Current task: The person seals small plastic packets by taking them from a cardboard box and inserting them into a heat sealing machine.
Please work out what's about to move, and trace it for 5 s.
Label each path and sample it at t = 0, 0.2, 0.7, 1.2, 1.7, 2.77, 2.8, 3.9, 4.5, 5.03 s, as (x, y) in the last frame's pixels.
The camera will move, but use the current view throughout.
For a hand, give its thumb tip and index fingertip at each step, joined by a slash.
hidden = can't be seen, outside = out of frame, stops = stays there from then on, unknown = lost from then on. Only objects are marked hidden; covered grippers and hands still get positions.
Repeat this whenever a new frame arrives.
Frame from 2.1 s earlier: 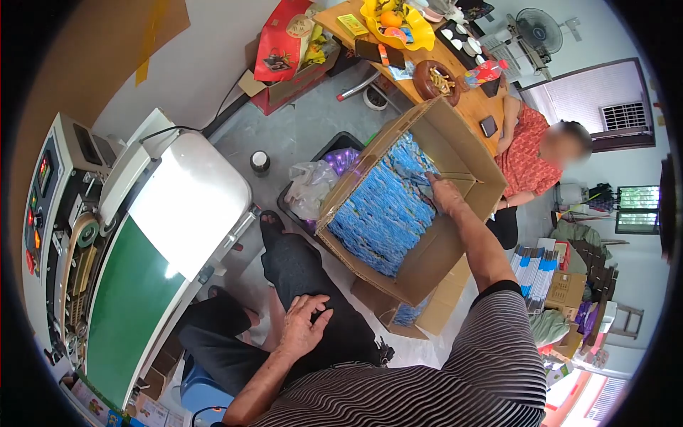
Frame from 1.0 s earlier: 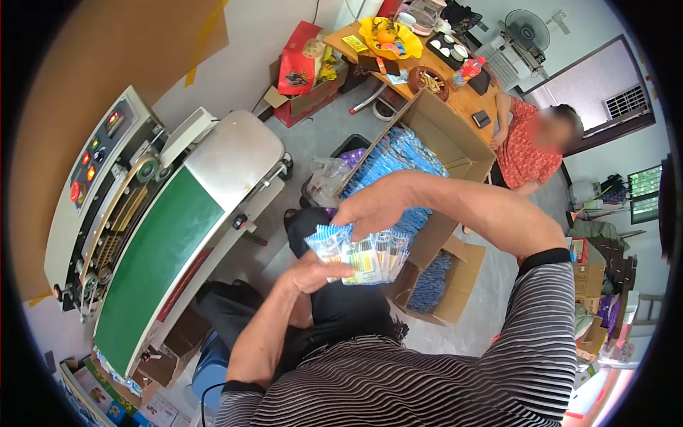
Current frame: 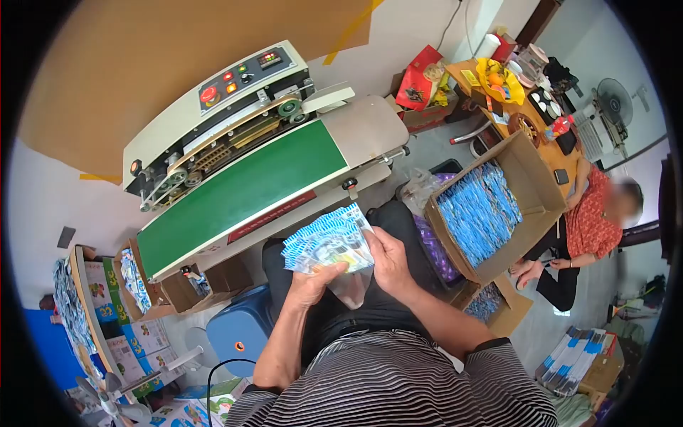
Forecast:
bunch of blue-edged plastic packets: (329, 242) (322, 244) (291, 236) (254, 212) (250, 190) (279, 143) (279, 143) (260, 150) (264, 146) (265, 147)
small blue-edged plastic packet: hidden hidden (330, 200) (304, 114) (288, 119) (154, 194) (154, 194) hidden hidden hidden
small blue-edged plastic packet: hidden hidden hidden hidden hidden hidden hidden (310, 115) (231, 154) (231, 154)
left hand: (341, 267)/(334, 240) (341, 268)/(330, 241) (311, 252)/(300, 229) (269, 222)/(257, 207) (268, 201)/(253, 185) (300, 154)/(288, 143) (300, 154)/(288, 142) (279, 155)/(268, 148) stops
right hand: (365, 237)/(351, 230) (364, 234)/(350, 230) (342, 210)/(332, 210) (326, 122)/(319, 123) (302, 124)/(297, 127) (305, 149)/(311, 137) (305, 148)/(310, 137) (319, 115)/(315, 115) (298, 136)/(298, 132) (306, 132)/(306, 131)

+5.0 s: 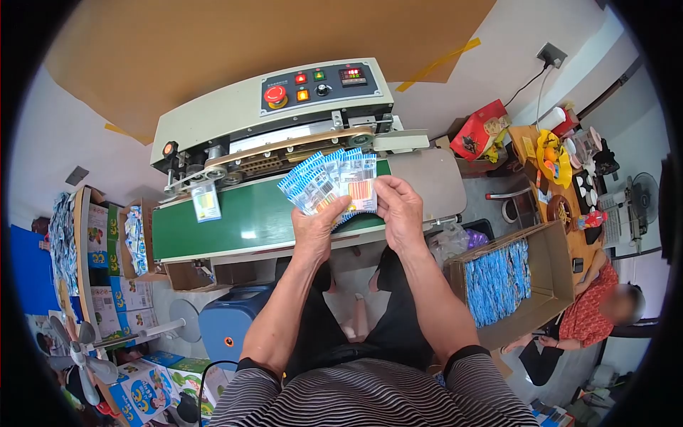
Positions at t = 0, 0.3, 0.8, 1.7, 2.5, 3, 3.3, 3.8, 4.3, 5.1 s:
bunch of blue-edged plastic packets: (329, 184) (323, 183) (316, 186) (317, 185) (315, 188) (316, 188) (317, 188) (325, 185) (320, 186) (310, 187)
small blue-edged plastic packet: (361, 183) (363, 181) (375, 176) (366, 170) (210, 200) (210, 200) hidden hidden hidden hidden
small blue-edged plastic packet: hidden hidden (344, 180) (345, 181) (366, 177) (392, 164) (373, 163) (277, 183) (277, 183) hidden
small blue-edged plastic packet: hidden hidden hidden hidden hidden hidden hidden hidden (367, 173) (393, 164)
left hand: (347, 200)/(336, 184) (346, 199)/(335, 183) (337, 198)/(325, 183) (333, 198)/(321, 182) (342, 197)/(331, 182) unknown
right hand: (378, 183)/(375, 178) (366, 186)/(363, 182) (382, 180)/(374, 177) (365, 162)/(365, 161) (379, 180)/(370, 177) (399, 164)/(394, 165) (380, 160)/(376, 162) (363, 180)/(352, 183) (385, 174)/(372, 176) (393, 168)/(389, 163)

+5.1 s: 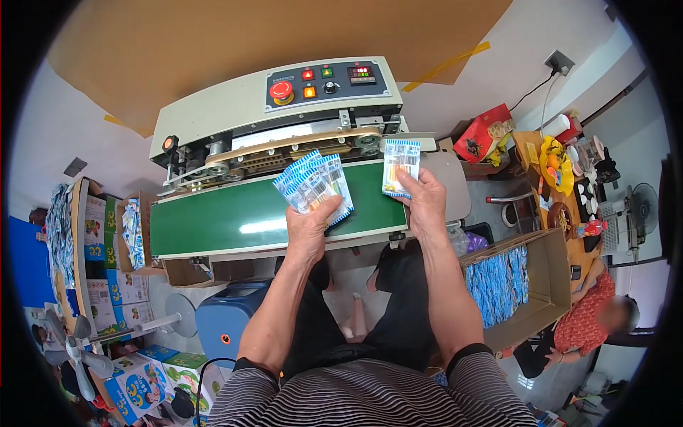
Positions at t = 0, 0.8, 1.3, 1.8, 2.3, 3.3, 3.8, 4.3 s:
bunch of blue-edged plastic packets: (315, 188) (321, 187) (337, 186) (326, 186) (323, 188) (326, 190) (326, 187) (318, 187)
small blue-edged plastic packet: (401, 168) (370, 163) (269, 184) (269, 184) hidden hidden hidden hidden
small blue-edged plastic packet: hidden hidden hidden (384, 175) (387, 164) (218, 198) (218, 198) hidden
left hand: (338, 199)/(330, 185) (348, 200)/(337, 183) (364, 203)/(354, 185) (351, 195)/(346, 186) (343, 197)/(338, 186) (344, 194)/(339, 184) (341, 191)/(337, 182) (330, 190)/(326, 181)
right hand: (400, 171)/(396, 166) (370, 162)/(368, 161) (374, 186)/(365, 183) (398, 174)/(385, 177) (398, 160)/(390, 164) (394, 175)/(380, 176) (398, 163)/(387, 166) (367, 166)/(355, 168)

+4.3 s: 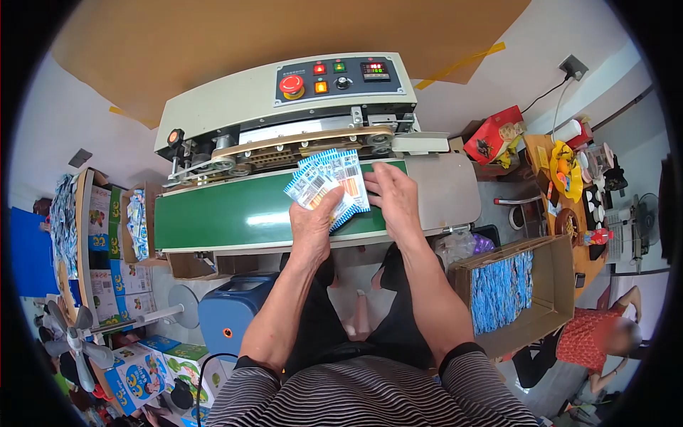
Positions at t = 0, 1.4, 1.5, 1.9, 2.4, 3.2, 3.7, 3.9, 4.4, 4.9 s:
bunch of blue-edged plastic packets: (328, 186) (328, 189) (331, 190) (336, 196) (331, 193) (339, 194) (337, 193) (333, 192) (329, 193) (343, 193)
small blue-edged plastic packet: (350, 181) (329, 157) (329, 157) (329, 157) (329, 157) hidden hidden hidden hidden hidden
small blue-edged plastic packet: hidden (346, 183) (350, 184) (409, 185) (390, 163) (159, 202) (159, 202) (159, 202) hidden hidden
small blue-edged plastic packet: hidden hidden hidden hidden hidden (376, 183) (399, 167) (379, 167) (272, 182) (272, 182)
small blue-edged plastic packet: hidden hidden hidden hidden hidden hidden hidden (351, 194) (366, 193) (399, 167)
small blue-edged plastic packet: hidden hidden hidden hidden hidden hidden hidden hidden (329, 192) (343, 193)
left hand: (340, 189)/(336, 180) (341, 193)/(336, 182) (344, 193)/(339, 182) (355, 196)/(351, 187) (349, 194)/(343, 183) (356, 196)/(351, 186) (352, 196)/(345, 185) (346, 195)/(339, 184) (350, 192)/(346, 186) (349, 190)/(353, 188)
right hand: (378, 166)/(366, 167) (384, 161)/(374, 166) (376, 173)/(365, 176) (409, 177)/(398, 175) (399, 160)/(389, 163) (394, 184)/(383, 182) (415, 162)/(405, 165) (396, 158)/(387, 161) (377, 193)/(368, 192) (405, 163)/(396, 166)

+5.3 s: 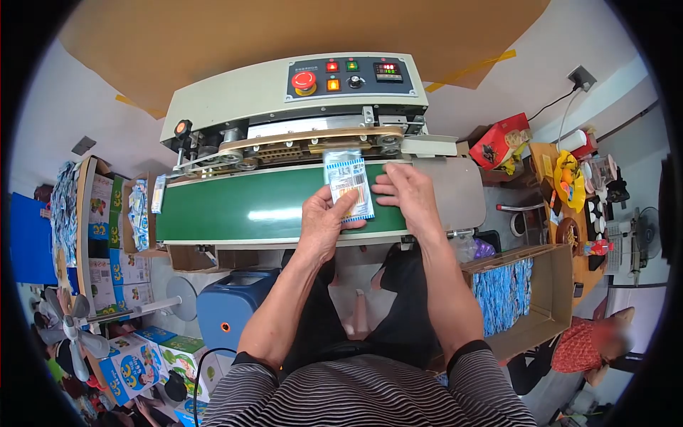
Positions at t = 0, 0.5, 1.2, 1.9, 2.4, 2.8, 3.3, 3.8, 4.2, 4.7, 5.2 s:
small blue-edged plastic packet: (350, 191) (418, 173) (329, 173) (329, 173) hidden hidden hidden hidden hidden hidden hidden
bunch of blue-edged plastic packets: hidden hidden hidden hidden hidden hidden hidden (519, 276) (527, 287) (514, 317) (386, 338)
left hand: (354, 191)/(356, 187) (371, 201)/(371, 195) (365, 244)/(366, 236) (333, 291)/(334, 288) (337, 284)/(338, 282) (341, 281)/(342, 279) (341, 281)/(341, 279) (341, 281)/(340, 279) (344, 285)/(343, 283) (470, 322)/(478, 290) (369, 358)/(377, 350)
right hand: (388, 168)/(378, 171) (424, 177)/(413, 177) (382, 171)/(376, 173) (525, 296)/(530, 293) (512, 291)/(525, 272) (513, 287)/(523, 268) (521, 281)/(531, 265) (520, 283)/(525, 270) (530, 288)/(534, 278) (516, 318)/(516, 305) (382, 347)/(383, 332)

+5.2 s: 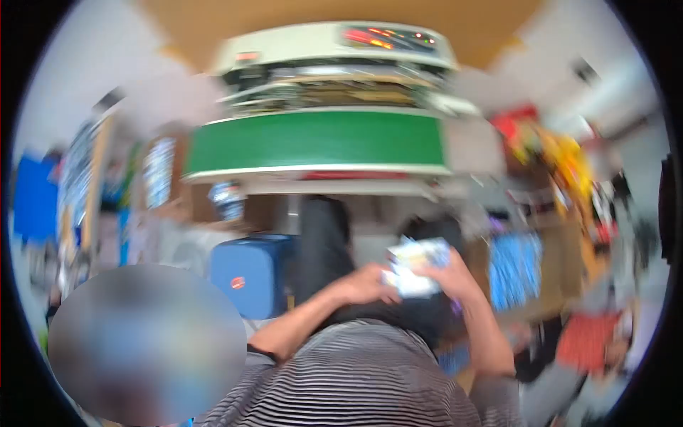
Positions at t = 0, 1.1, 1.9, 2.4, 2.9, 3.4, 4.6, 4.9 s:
bunch of blue-edged plastic packets: (416, 267) (360, 277) (356, 285) (341, 292) (337, 296) (343, 302) (329, 278) (335, 272)
left hand: (397, 293)/(404, 287) (340, 273)/(357, 270) (336, 279)/(350, 273) (338, 297)/(341, 280) (340, 307)/(339, 288) (350, 320)/(346, 293) (339, 291)/(339, 270) (342, 285)/(340, 264)
right hand: (415, 270)/(414, 257) (350, 284)/(360, 277) (357, 283)/(371, 292) (336, 295)/(341, 287) (325, 304)/(330, 290) (333, 305)/(335, 289) (347, 280)/(343, 273) (362, 270)/(354, 266)

